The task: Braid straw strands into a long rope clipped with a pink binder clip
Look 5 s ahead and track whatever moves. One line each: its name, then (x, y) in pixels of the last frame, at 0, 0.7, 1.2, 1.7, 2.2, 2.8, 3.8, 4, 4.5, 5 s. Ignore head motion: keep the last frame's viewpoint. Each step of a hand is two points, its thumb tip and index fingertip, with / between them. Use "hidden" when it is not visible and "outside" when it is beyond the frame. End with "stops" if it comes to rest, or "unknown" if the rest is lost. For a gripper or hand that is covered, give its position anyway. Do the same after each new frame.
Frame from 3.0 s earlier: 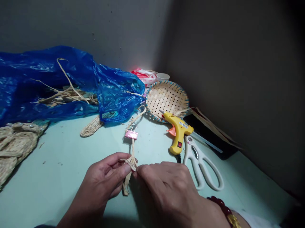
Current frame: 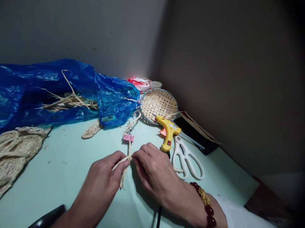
left hand: (131, 160)/(127, 172) (129, 160)/(127, 172) (128, 161)/(126, 171) (132, 160)/(126, 172) (136, 162)/(130, 171) (131, 160)/(128, 172) (128, 160)/(123, 177) (128, 160)/(125, 177) (121, 178)/(133, 179) (127, 162)/(129, 167)
right hand: (137, 163)/(135, 167) (133, 155)/(132, 167) (132, 157)/(131, 171) (143, 166)/(138, 171) (136, 185)/(127, 169) (136, 173)/(130, 160) (132, 161)/(135, 168) (132, 163)/(135, 170) (130, 162)/(127, 171) (130, 165)/(132, 174)

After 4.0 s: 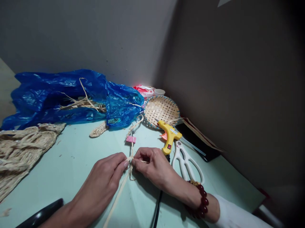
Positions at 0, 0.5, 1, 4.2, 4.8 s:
wide straw strip: (200, 135) (200, 135) (200, 135) (211, 151) (144, 181)
left hand: (129, 159)/(125, 175) (122, 175)/(133, 178) (128, 159)/(130, 164) (134, 154)/(133, 164) (138, 158)/(134, 168)
right hand: (133, 162)/(135, 169) (131, 160)/(128, 168) (131, 162)/(132, 171) (192, 130)/(192, 135) (132, 158)/(143, 160)

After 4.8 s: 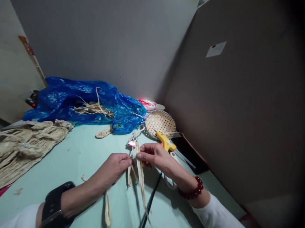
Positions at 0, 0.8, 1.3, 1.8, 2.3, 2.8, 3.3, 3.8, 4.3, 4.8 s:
wide straw strip: (141, 177) (139, 175) (138, 177) (134, 180) (134, 181) (131, 182) (131, 186) (130, 173) (161, 157) (144, 155)
thin straw strip: hidden hidden hidden hidden hidden hidden (224, 149) (199, 156) stops
left hand: (137, 160)/(132, 168) (137, 160)/(130, 169) (136, 163)/(131, 168) (134, 164)/(133, 167) (135, 163)/(136, 166) (134, 165)/(132, 167) (135, 165)/(132, 168) (136, 158)/(130, 165) (134, 155)/(134, 163) (135, 157)/(136, 161)
right hand: (135, 156)/(141, 161) (135, 158)/(138, 164) (137, 162)/(138, 165) (136, 162)/(135, 164) (137, 162)/(135, 163) (133, 164)/(137, 156) (230, 128)/(223, 123) (126, 194)/(122, 198) (159, 137)/(154, 133) (135, 164)/(141, 165)

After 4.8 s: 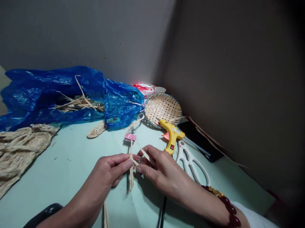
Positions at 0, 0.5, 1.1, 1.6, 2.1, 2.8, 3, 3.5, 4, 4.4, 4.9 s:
wide straw strip: (146, 156) (146, 153) (148, 141) (137, 167) (137, 169) (137, 165) (136, 163) (138, 165) (137, 168) (140, 167) (138, 170)
left hand: (136, 158)/(139, 159) (139, 163)/(135, 169) (140, 163)/(137, 162) (139, 164)/(135, 163) (138, 162)/(137, 162) (140, 161)/(139, 160) (140, 162)/(139, 159) (137, 162)/(137, 165) (134, 162)/(131, 172) (132, 162)/(130, 174) (132, 165)/(131, 176)
right hand: (138, 166)/(145, 166) (145, 164)/(143, 159) (150, 151)/(146, 156) (146, 175)/(144, 178) (148, 181)/(137, 178) (143, 179)/(143, 184) (141, 168)/(146, 172) (140, 165)/(142, 171) (142, 169)/(145, 176) (145, 172)/(145, 173) (138, 179)/(139, 174)

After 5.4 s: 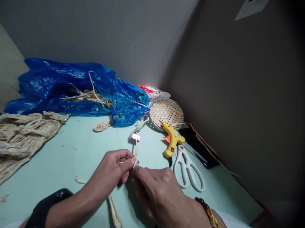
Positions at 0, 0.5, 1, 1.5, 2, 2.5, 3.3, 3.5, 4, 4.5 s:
left hand: (139, 160)/(137, 168) (139, 159)/(136, 168) (138, 158)/(137, 163) (133, 163)/(132, 172) (132, 165)/(130, 176) (134, 168)/(135, 179) unknown
right hand: (140, 185)/(133, 185) (145, 174)/(142, 185) (138, 166)/(136, 174) (145, 171)/(141, 181) (138, 161)/(143, 178) (138, 161)/(146, 175) (138, 163)/(142, 178) (141, 161)/(146, 175) (145, 167)/(139, 176) (150, 170)/(147, 175)

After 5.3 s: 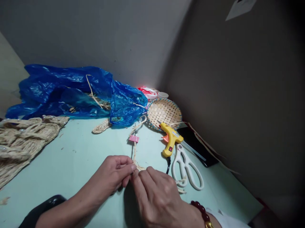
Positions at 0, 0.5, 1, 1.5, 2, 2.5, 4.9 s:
thin straw strip: (208, 148) (208, 148) (208, 148) (208, 148) (208, 148) (208, 148) (197, 128)
left hand: (140, 165)/(134, 176) (138, 165)/(130, 174) (130, 168)/(127, 184) (127, 181)/(135, 182) (138, 158)/(136, 167) (139, 167)/(130, 176) unknown
right hand: (137, 187)/(133, 188) (136, 165)/(132, 170) (137, 165)/(139, 179) (134, 165)/(142, 177) (136, 160)/(135, 177) (141, 169)/(146, 181) (196, 140)/(198, 140)

